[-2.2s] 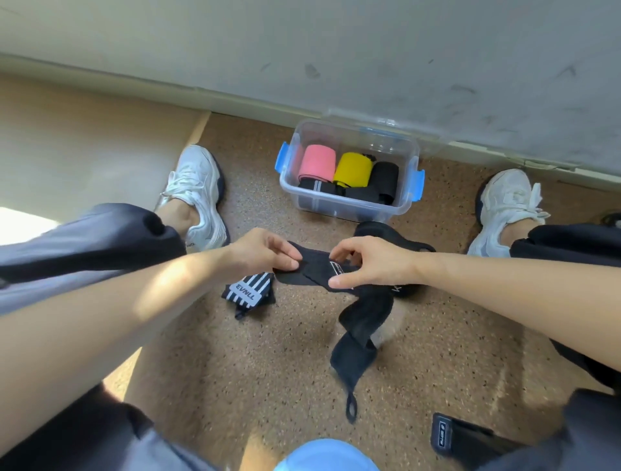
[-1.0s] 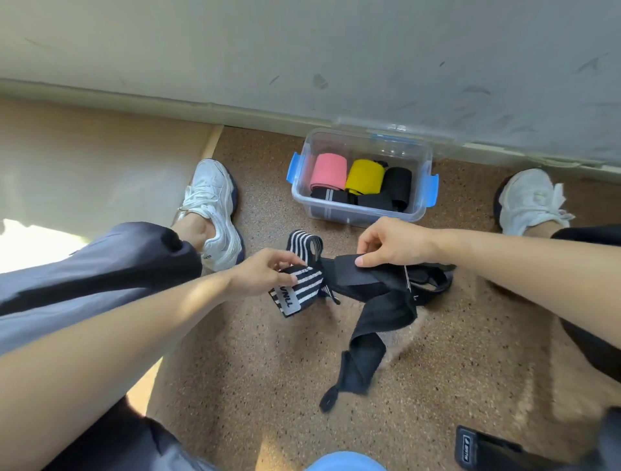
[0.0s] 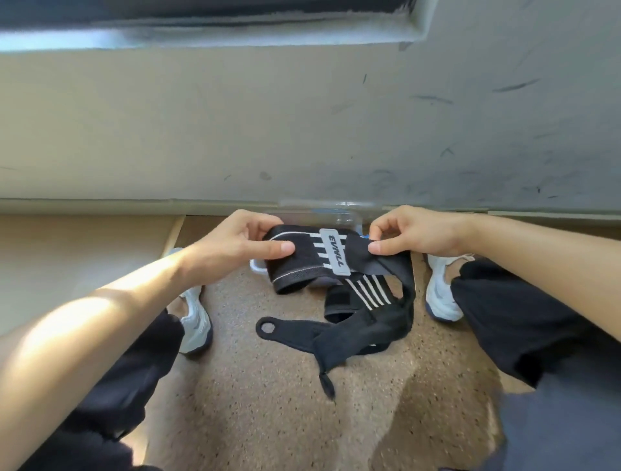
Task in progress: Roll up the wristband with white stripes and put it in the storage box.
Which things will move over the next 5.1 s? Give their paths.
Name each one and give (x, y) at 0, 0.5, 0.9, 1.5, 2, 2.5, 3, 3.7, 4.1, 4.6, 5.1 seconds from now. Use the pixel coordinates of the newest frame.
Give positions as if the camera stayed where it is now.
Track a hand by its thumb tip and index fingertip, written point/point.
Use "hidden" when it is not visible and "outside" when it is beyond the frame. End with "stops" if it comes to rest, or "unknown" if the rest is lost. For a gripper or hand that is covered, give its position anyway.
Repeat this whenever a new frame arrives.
black wristband with white stripes: (310, 258) (288, 270) (285, 270) (299, 288) (298, 281) (301, 266) (296, 269) (322, 257) (317, 283) (332, 254) (330, 210)
long black elastic wrist wrap: (383, 319) (389, 296) (415, 273) (371, 291) (367, 288) (366, 282) (366, 287) (437, 280) (386, 310) (390, 302) (381, 297)
left hand: (295, 251)/(292, 251) (283, 257)/(289, 258) (278, 253)/(278, 256) (310, 260)/(315, 264) (318, 267)/(315, 263) (311, 254)/(306, 256) (315, 245)/(309, 245) (294, 258)/(295, 259) (324, 263)/(321, 261) (308, 232)/(307, 235) (326, 168)/(312, 172)
right hand: (369, 250)/(382, 254) (374, 236)/(383, 238) (398, 198)/(406, 202) (331, 266)/(338, 266) (328, 265)/(334, 258) (330, 265)/(344, 262) (316, 270)/(341, 257) (402, 256)/(410, 245) (338, 267)/(341, 265) (358, 234)/(357, 236) (350, 183)/(343, 170)

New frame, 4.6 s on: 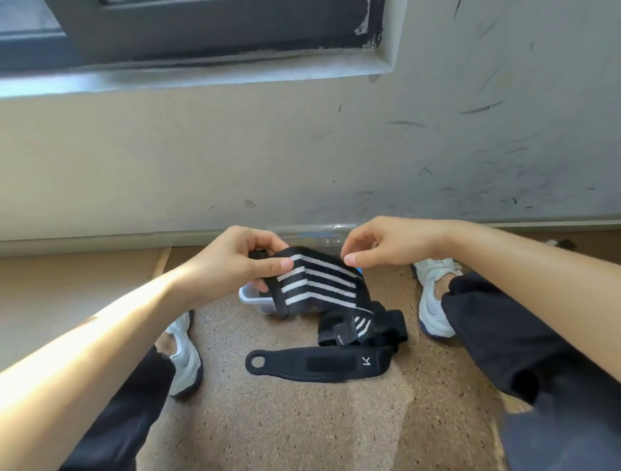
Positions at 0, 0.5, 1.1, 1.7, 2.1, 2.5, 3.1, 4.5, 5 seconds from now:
black wristband with white stripes: (318, 284) (313, 241) (325, 196) (319, 212) (312, 218) (317, 215) (313, 216) (315, 207) (310, 205)
long black elastic wrist wrap: (380, 328) (370, 324) (383, 311) (362, 297) (358, 304) (358, 307) (353, 306) (346, 302) (344, 300)
left hand: (293, 263)/(292, 265) (306, 198)/(293, 202) (301, 150)/(303, 143) (298, 161)/(309, 175) (296, 179)/(298, 173) (300, 183)/(300, 176) (298, 185)/(294, 173) (296, 155)/(306, 164) (301, 173)/(294, 151)
right hand: (343, 260)/(343, 261) (331, 211)/(323, 199) (325, 138)/(317, 152) (319, 168)/(310, 167) (313, 168)/(306, 168) (320, 174)/(311, 171) (315, 166)/(304, 174) (318, 167)/(306, 149) (314, 150)/(300, 165)

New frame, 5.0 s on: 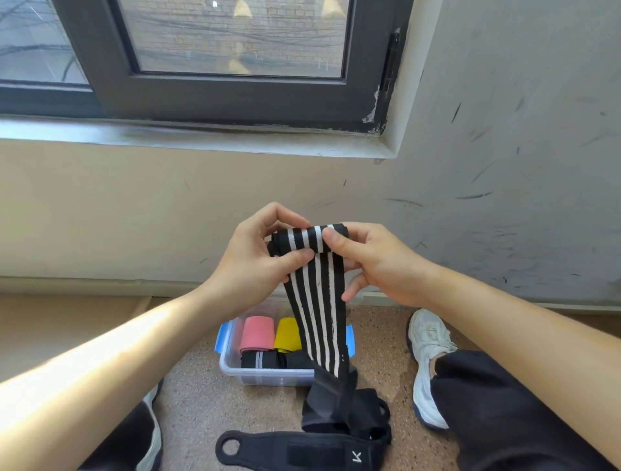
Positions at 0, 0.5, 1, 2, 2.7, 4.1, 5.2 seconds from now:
black wristband with white stripes: (315, 286) (319, 286) (314, 279) (320, 266) (316, 266) (303, 241) hidden
long black elastic wrist wrap: (347, 403) (344, 399) (345, 389) (343, 368) (325, 358) (309, 338) (316, 303)
left hand: (309, 252)/(304, 230) (309, 248)/(311, 246) (309, 249)/(304, 230) (318, 251)/(319, 241) (311, 251)/(313, 239) (305, 256)/(317, 244) (306, 237)/(320, 242)
right hand: (326, 234)/(308, 243) (328, 263)/(313, 231) (328, 239)/(311, 240) (336, 242)/(324, 225) (328, 249)/(313, 233) (322, 250)/(310, 238) (328, 263)/(321, 224)

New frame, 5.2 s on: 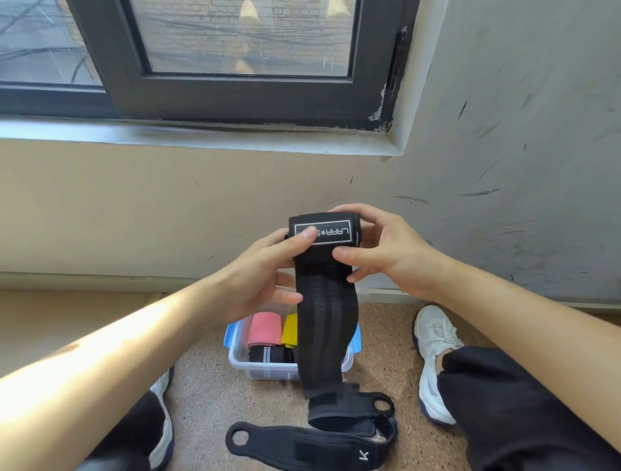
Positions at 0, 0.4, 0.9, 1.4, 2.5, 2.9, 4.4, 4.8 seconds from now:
long black elastic wrist wrap: (325, 296) (319, 298) (325, 282) (317, 272) (316, 283) (321, 273) (311, 280) (294, 294)
left hand: (315, 232)/(328, 237) (319, 254)/(315, 229) (325, 256)/(323, 236) (318, 251)/(321, 235) (323, 250)/(323, 241) (320, 262)/(318, 227) (305, 290)/(307, 261) (281, 301)/(272, 274)
right hand: (336, 257)/(329, 220) (329, 263)/(319, 233) (336, 241)/(324, 228) (333, 270)/(320, 223) (325, 265)/(317, 223) (329, 233)/(309, 250) (323, 291)/(310, 259) (295, 300)/(302, 283)

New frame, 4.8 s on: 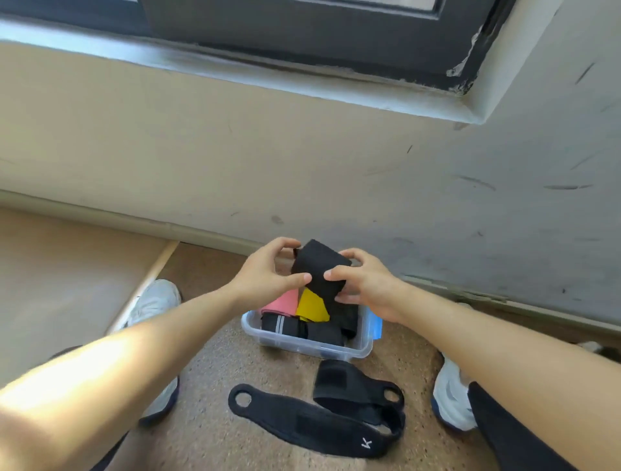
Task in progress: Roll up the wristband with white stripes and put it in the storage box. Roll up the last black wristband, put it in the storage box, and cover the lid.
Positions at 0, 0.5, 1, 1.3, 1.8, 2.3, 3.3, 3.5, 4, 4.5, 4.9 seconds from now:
long black elastic wrist wrap: (321, 269) (293, 288) (290, 295) (286, 290) (298, 291) stops
black K-logo wristband with thumb hole: (312, 426) (312, 426) (312, 426) (312, 426) (312, 426) (312, 426) (312, 426) (312, 426) (312, 426) (312, 426) (265, 448)
black K-logo wristband with thumb hole: (351, 390) (351, 390) (351, 390) (351, 390) (351, 390) (359, 387) (359, 417) (359, 404) (344, 401) (373, 390) (391, 395)
left hand: (308, 276)/(301, 244) (279, 326)/(265, 300) (279, 329)/(273, 309) (279, 330)/(274, 313) (278, 330)/(273, 322) (336, 406)/(338, 393) (338, 417)/(350, 378) (330, 413)/(327, 401) (285, 397)/(284, 390) (297, 429)/(296, 418) (271, 457)/(279, 414)
right hand: (323, 277)/(331, 259) (284, 293)/(309, 289) (288, 314)/(282, 291) (282, 305)/(282, 283) (318, 315)/(317, 301) (376, 384)/(380, 379) (363, 407)/(351, 407) (373, 386)/(367, 388) (389, 387)/(384, 369) (308, 428)/(299, 401) (337, 411)/(329, 410)

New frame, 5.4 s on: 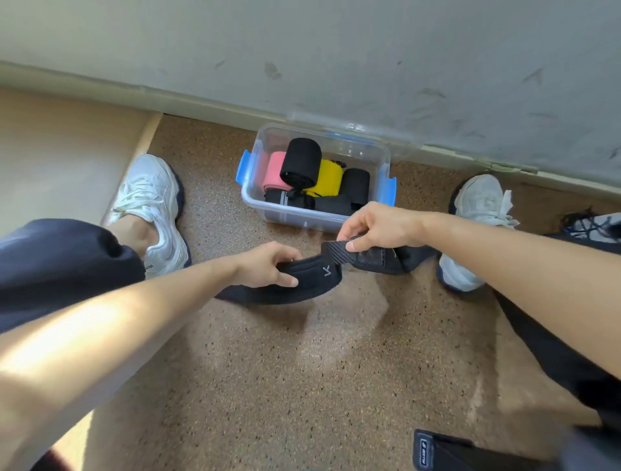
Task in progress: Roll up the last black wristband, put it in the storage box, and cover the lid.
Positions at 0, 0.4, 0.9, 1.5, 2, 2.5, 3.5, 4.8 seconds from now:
black K-logo wristband with thumb hole: (281, 282) (309, 265) (339, 279) (342, 241) (356, 228) (381, 243) (488, 222) outside
black K-logo wristband with thumb hole: (376, 257) (415, 287) (419, 262) (414, 233) (437, 244) (469, 232) (435, 268) hidden
left hand: (295, 283)/(299, 276) (310, 232)/(336, 231) (347, 222)/(362, 223) (361, 221)/(356, 215) (373, 198)/(364, 200) (295, 218)/(303, 228) (391, 155)/(384, 162) (488, 3)/outside
right hand: (348, 247)/(340, 246) (384, 252)/(365, 257) (379, 231)/(369, 232) (378, 213)/(359, 178) (372, 214)/(390, 205) (440, 219)/(452, 211) (422, 145)/(412, 137) (533, 27)/outside

